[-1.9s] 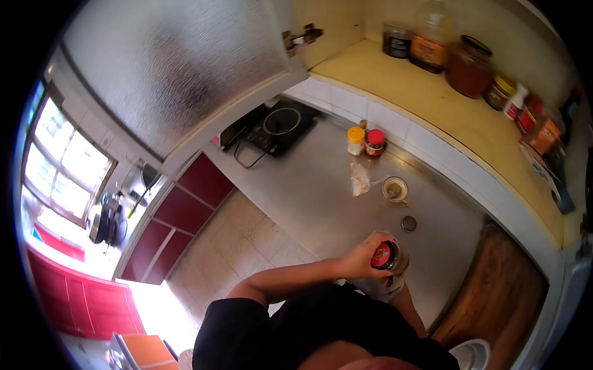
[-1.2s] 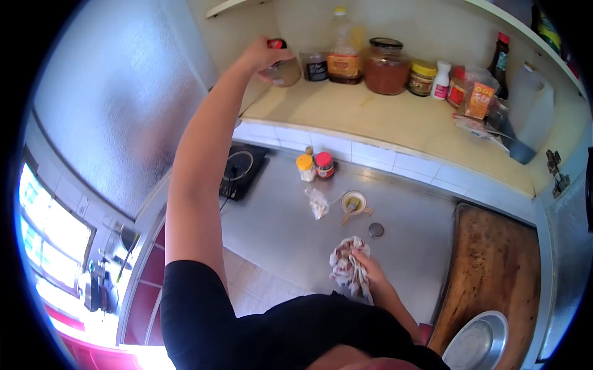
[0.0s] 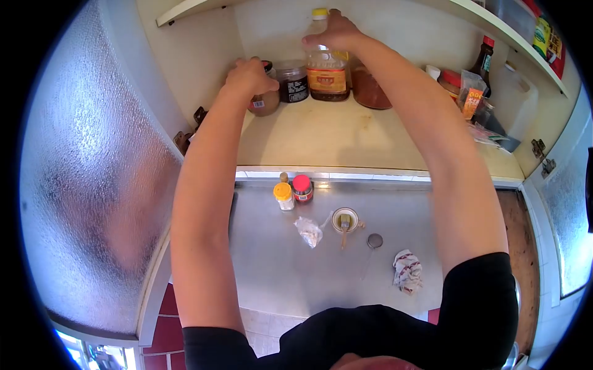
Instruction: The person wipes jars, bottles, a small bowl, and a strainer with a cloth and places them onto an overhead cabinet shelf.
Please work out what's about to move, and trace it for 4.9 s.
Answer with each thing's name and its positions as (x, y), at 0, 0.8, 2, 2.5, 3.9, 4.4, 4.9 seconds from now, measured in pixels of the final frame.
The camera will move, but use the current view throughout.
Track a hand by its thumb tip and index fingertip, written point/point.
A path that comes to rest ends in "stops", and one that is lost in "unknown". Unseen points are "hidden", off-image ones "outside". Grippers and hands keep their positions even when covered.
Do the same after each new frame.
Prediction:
black-lidded glass jar of brown powder: (263, 92) (297, 81) hidden (296, 79) stops
white cloth with red stripes: (407, 271) (407, 271) (407, 271) (407, 271) (428, 261) (428, 267) (422, 256)
oil bottle with yellow cap: (327, 61) (425, 84) (443, 81) (439, 103) stops
clear plastic jar with black label: (293, 82) (331, 82) stops
red-lidded sauce jar: (302, 189) (302, 189) (302, 189) (302, 189) (386, 219) hidden hidden
left hand: (273, 87)/(255, 67) (309, 76)/(294, 53) (328, 89)/(326, 56) (342, 249)/(332, 220) (388, 229)/(391, 204) (413, 281)/(415, 256) (414, 282)/(408, 262)
right hand: (304, 42)/(330, 17) (428, 62)/(436, 41) (437, 121)/(432, 116) (411, 290)/(403, 283) (439, 264)/(433, 260) (429, 278)/(430, 262) (413, 273)/(419, 260)

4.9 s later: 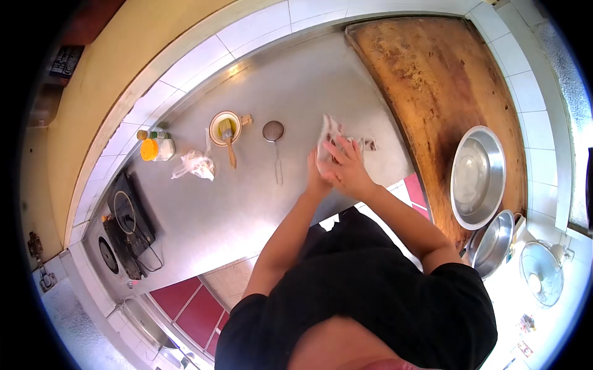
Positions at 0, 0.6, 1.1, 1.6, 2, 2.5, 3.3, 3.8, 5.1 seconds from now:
white cloth with red stripes: (334, 142) (336, 157) (357, 155) (357, 135) (349, 160) (344, 150) (450, 198) (375, 181) (422, 172)
red-lidded sauce jar: hidden (328, 158) (338, 155) (347, 181) (346, 180) (346, 177) (273, 150) (320, 152) (361, 141)
left hand: (344, 171)/(326, 145) (343, 171)/(322, 142) (346, 170)/(326, 142) (357, 190)/(348, 156) (326, 176)/(349, 165) (358, 194)/(333, 163) (255, 196)/(244, 161) (327, 218)/(265, 176) (364, 191)/(325, 149)
right hand: (329, 170)/(331, 148) (330, 134)/(336, 133) (358, 130)/(349, 134) (367, 169)/(359, 143) (365, 182)/(360, 157) (354, 141)/(358, 126) (515, 188)/(483, 145) (357, 169)/(342, 115) (409, 166)/(401, 118)

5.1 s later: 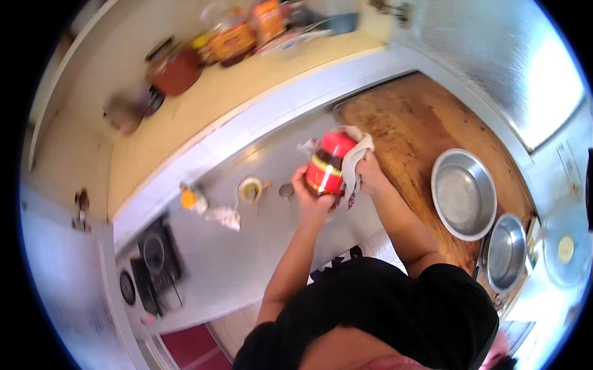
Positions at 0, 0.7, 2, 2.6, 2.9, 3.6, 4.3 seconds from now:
white cloth with red stripes: (354, 159) (440, 213) (435, 255) (405, 259) (404, 251) (409, 247) (342, 206)
red-lidded sauce jar: (329, 165) (450, 218) (446, 264) (431, 268) (435, 272) (432, 272) (326, 221)
left hand: (332, 188)/(303, 165) (414, 226)/(413, 193) (419, 231)/(424, 233) (409, 235)/(409, 225) (404, 261)/(415, 232) (396, 255)/(407, 233) (335, 233)/(325, 208)
right hand: (346, 159)/(339, 139) (422, 216)/(430, 204) (424, 263)/(429, 243) (411, 243)/(404, 234) (405, 242)/(402, 233) (405, 243)/(394, 234) (341, 216)/(332, 215)

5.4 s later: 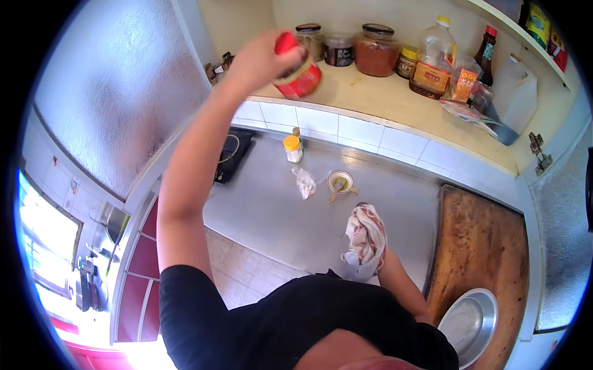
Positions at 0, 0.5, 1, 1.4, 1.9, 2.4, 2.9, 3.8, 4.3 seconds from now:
black-lidded glass jar of brown powder: (310, 43) (310, 43) (310, 43) (308, 30) (308, 30) (313, 44) (330, 44) (307, 35) (310, 42)
white cloth with red stripes: (364, 240) (391, 244) (389, 248) (385, 248) (383, 249) (382, 249) (384, 252) (379, 250) (383, 258)
clear plastic jar with black label: (339, 50) (339, 50) (339, 50) (340, 49) (328, 50) (287, 36) (287, 36) (338, 52) (339, 52)
red-lidded sauce jar: (296, 69) (277, 35) (290, 27) (290, 27) (290, 27) (290, 27) (290, 27) (290, 27) (278, 38)
left hand: (303, 53)/(288, 36) (287, 33)/(281, 27) (305, 40)/(298, 22) (341, 48)/(344, 24) (335, 53)/(336, 37) (314, 44)/(311, 23) (337, 45)/(330, 25) (337, 58)/(332, 37) (318, 45)/(283, 23)
right hand: (354, 218)/(351, 226) (393, 223)/(391, 227) (394, 228)/(391, 231) (382, 230)/(382, 234) (391, 229)/(387, 235) (384, 232)/(383, 236) (391, 234)/(386, 239) (385, 230)/(381, 236) (393, 242)/(387, 243)

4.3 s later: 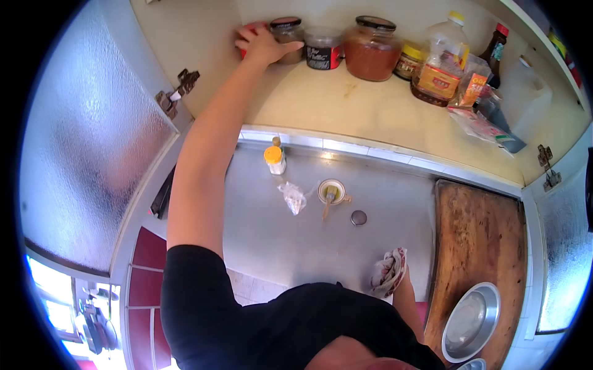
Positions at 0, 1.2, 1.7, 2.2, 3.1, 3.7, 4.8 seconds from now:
white cloth with red stripes: (388, 272) (366, 268) (342, 235) (373, 273) (413, 260) (418, 246) (427, 259)
clear jar with yellow lid: (275, 159) (272, 159) (323, 237) (362, 267) (389, 258) (395, 252) (410, 248)
left hand: (299, 45)/(253, 20) (282, 156)/(267, 149) (328, 249)/(325, 226) (370, 277)/(374, 258) (386, 246)/(389, 245) (398, 258)/(394, 236) (399, 259)/(399, 239)
right hand: (396, 253)/(391, 256) (380, 254)/(368, 245) (334, 243)/(331, 238) (379, 253)/(373, 252) (405, 265)/(414, 242) (424, 230)/(423, 220) (437, 245)/(439, 227)

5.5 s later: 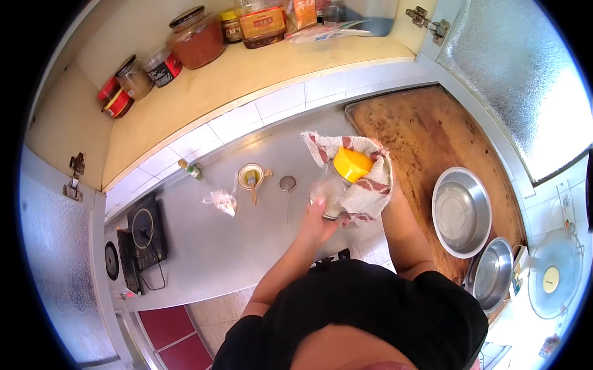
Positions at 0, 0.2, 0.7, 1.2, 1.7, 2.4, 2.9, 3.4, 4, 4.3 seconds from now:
white cloth with red stripes: (367, 180) (358, 174) (373, 178) (372, 174) (356, 172) (377, 180) (383, 174) (363, 182) (355, 175) (367, 183)
clear jar with yellow lid: (338, 182) (333, 172) (342, 180) (339, 179) (331, 170) (337, 180) (341, 185) (328, 185) (323, 189) (332, 188)
left hand: (315, 194)/(330, 179) (338, 193)/(309, 172) (323, 198)/(328, 172) (321, 198)/(323, 167) (339, 197)/(313, 164) (337, 208)/(319, 174) (328, 209)/(326, 176) (338, 208)/(315, 170) (327, 205)/(304, 175) (314, 206)/(305, 178)
right hand: (367, 153)/(350, 143) (363, 154)/(356, 138) (365, 148)/(351, 138) (377, 147)/(363, 137) (366, 144)/(349, 133) (362, 151)/(347, 139) (360, 155)/(351, 144) (355, 186)/(354, 155) (351, 169)/(350, 145) (342, 144)/(334, 137)

